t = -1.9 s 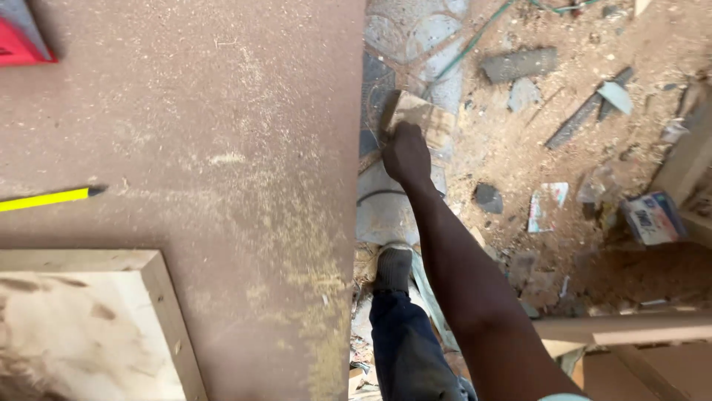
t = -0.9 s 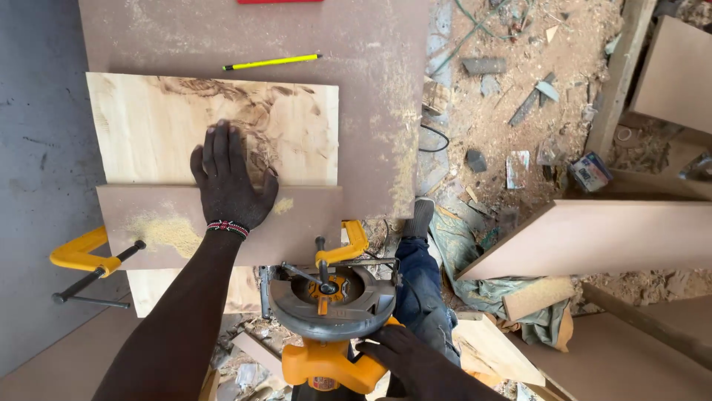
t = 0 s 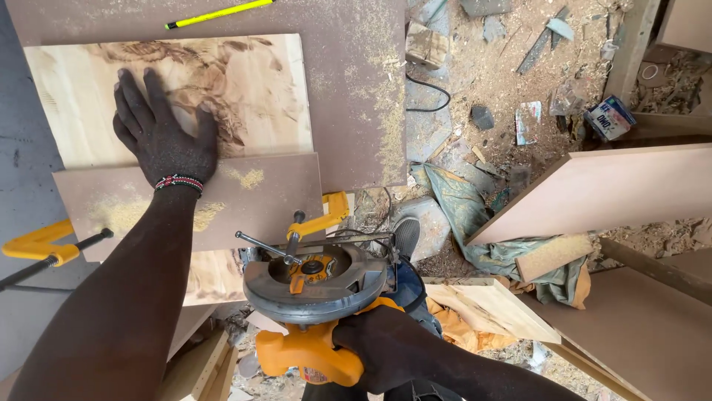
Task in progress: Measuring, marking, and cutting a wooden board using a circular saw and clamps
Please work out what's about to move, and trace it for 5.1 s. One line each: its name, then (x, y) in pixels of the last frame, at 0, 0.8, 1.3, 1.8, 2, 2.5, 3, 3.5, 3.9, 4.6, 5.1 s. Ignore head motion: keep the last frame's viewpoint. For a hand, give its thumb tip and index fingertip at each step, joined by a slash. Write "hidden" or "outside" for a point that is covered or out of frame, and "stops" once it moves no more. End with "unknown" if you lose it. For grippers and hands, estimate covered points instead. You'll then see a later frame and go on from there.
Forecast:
orange circular saw: (317, 303) (316, 300) (303, 302) (293, 304) (288, 305) (276, 307) (264, 309) (245, 310) (232, 310) (217, 313) (213, 313)
right hand: (352, 376)/(343, 353) (348, 372)/(348, 358) (336, 379)/(328, 359) (325, 383)/(323, 360) (322, 386)/(314, 361) (315, 393)/(305, 363) (302, 396)/(292, 364) (279, 392)/(273, 362) (266, 397)/(256, 364) (246, 397)/(240, 365) (238, 400)/(227, 367)

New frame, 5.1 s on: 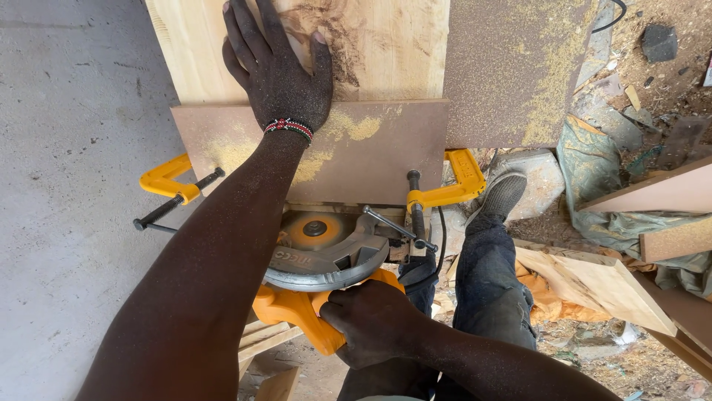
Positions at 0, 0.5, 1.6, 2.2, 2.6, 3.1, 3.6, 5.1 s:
orange circular saw: (318, 267) (314, 267) (298, 268) (296, 269) (291, 270) (289, 268) (286, 268) (282, 264)
right hand: (343, 353)/(332, 320) (337, 353)/(326, 319) (321, 347)/(319, 322) (314, 345)/(317, 322) (309, 348)/(313, 321) (292, 353)/(308, 321) (291, 353)/(303, 320) (277, 341)/(278, 315)

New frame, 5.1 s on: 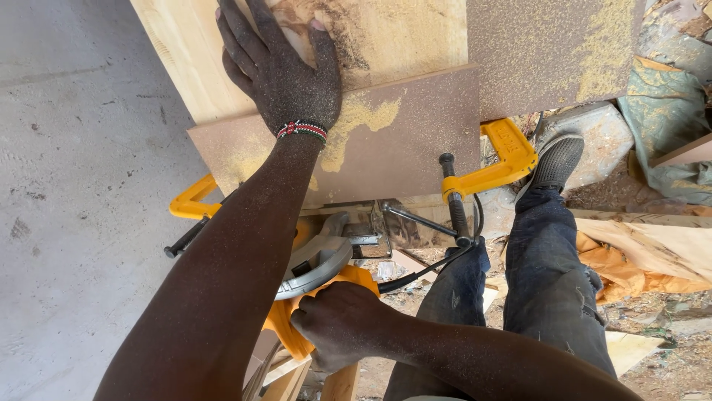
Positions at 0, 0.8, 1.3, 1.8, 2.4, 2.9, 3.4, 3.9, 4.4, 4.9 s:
orange circular saw: (317, 273) (311, 273) (308, 274) (303, 274) (347, 284) (533, 217) outside outside outside outside
left hand: (316, 21)/outside (317, 24)/outside (316, 24)/(252, 0) (317, 31)/(249, 6) (319, 26)/outside (314, 24)/outside (322, 21)/outside (331, 24)/outside (330, 24)/outside unknown
right hand: (322, 354)/(320, 326) (310, 346)/(308, 328) (308, 346)/(302, 330) (276, 310)/(294, 320) (332, 362)/(333, 338) (508, 284)/(512, 263) outside outside outside outside

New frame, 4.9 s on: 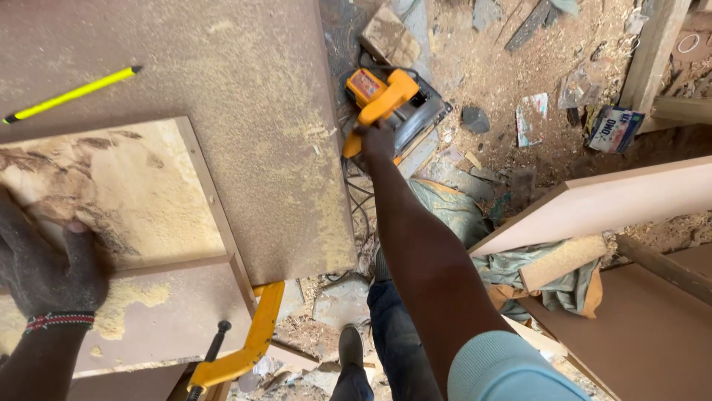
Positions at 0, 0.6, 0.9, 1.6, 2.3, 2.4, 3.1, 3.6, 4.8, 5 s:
orange circular saw: (392, 109) (410, 125) stops
yellow C-clamp: (247, 351) (247, 351) (247, 351) (238, 352) (216, 364) (205, 374) (247, 341) (227, 369) (240, 162) (235, 199)
right hand: (356, 124)/(363, 121) (351, 270)/(357, 250) outside outside outside/(224, 363) outside/(197, 371) (259, 385)/(242, 316) (241, 360)/(249, 345) (240, 188)/(249, 142) (210, 276)/(260, 249)

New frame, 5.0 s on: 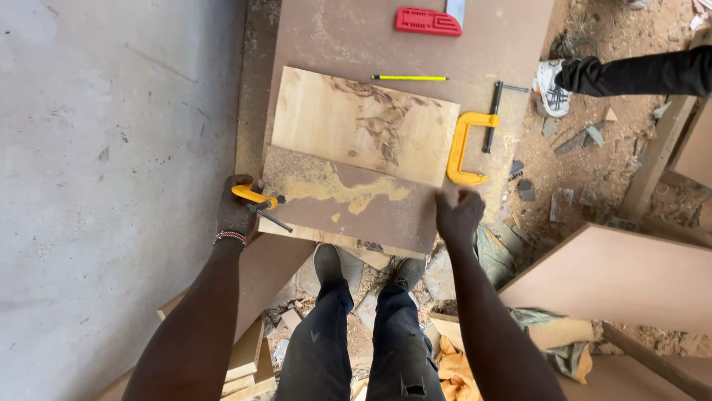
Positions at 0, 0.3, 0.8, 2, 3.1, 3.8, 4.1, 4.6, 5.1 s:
pale wooden board with dark grain streak: (358, 143) (358, 143) (358, 143) (358, 143) (364, 179) (344, 313) (352, 361) outside outside
brown MDF guide strip: (350, 199) (347, 194) (403, 240) (502, 54) (502, 54) (502, 54) (502, 54) hidden hidden
yellow C-clamp: (254, 196) (242, 197) (180, 177) (336, 142) (371, 36) (371, 36) (371, 36) hidden hidden
left hand: (265, 179)/(250, 173) (261, 191)/(230, 193) (170, 165)/(160, 174) (347, 132)/(323, 134) (317, 222)/(295, 233) (286, 372)/(276, 362) (290, 387)/(291, 387) outside outside
right hand: (436, 188)/(455, 188) (428, 214)/(436, 228) (480, 266)/(471, 277) (435, 177)/(459, 180) (451, 190)/(471, 187) (435, 302)/(430, 309) (409, 363)/(412, 355) outside outside

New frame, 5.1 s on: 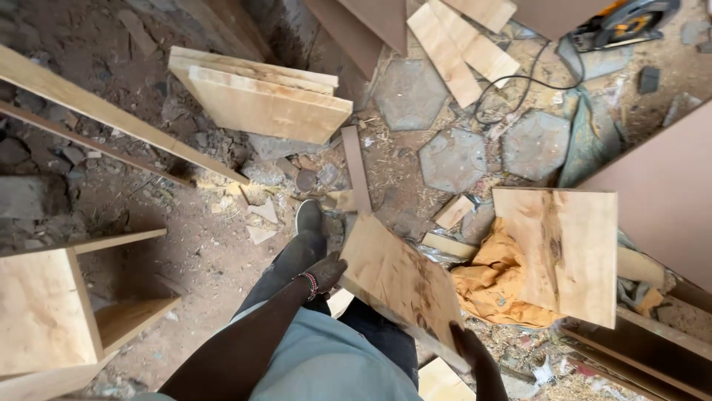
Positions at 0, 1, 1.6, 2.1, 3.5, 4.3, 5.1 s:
pale wooden board with dark grain streak: (403, 287) (299, 149) (276, 146) stops
pale wooden board with crack and knots: (558, 251) (558, 251) (558, 251) (558, 251) (505, 273) (467, 265) (432, 229)
left hand: (345, 265)/(343, 265) (240, 157)/(228, 147) (344, 208)/(341, 203) (377, 235)/(377, 232) (470, 198)/(470, 201) (485, 246)/(460, 232) (366, 236)/(368, 230)
right hand: (450, 319)/(449, 334) (331, 161)/(345, 153) (320, 198)/(310, 206) (391, 265)/(390, 245) (516, 236)/(541, 243) (518, 306)/(493, 313) (566, 389)/(549, 362)

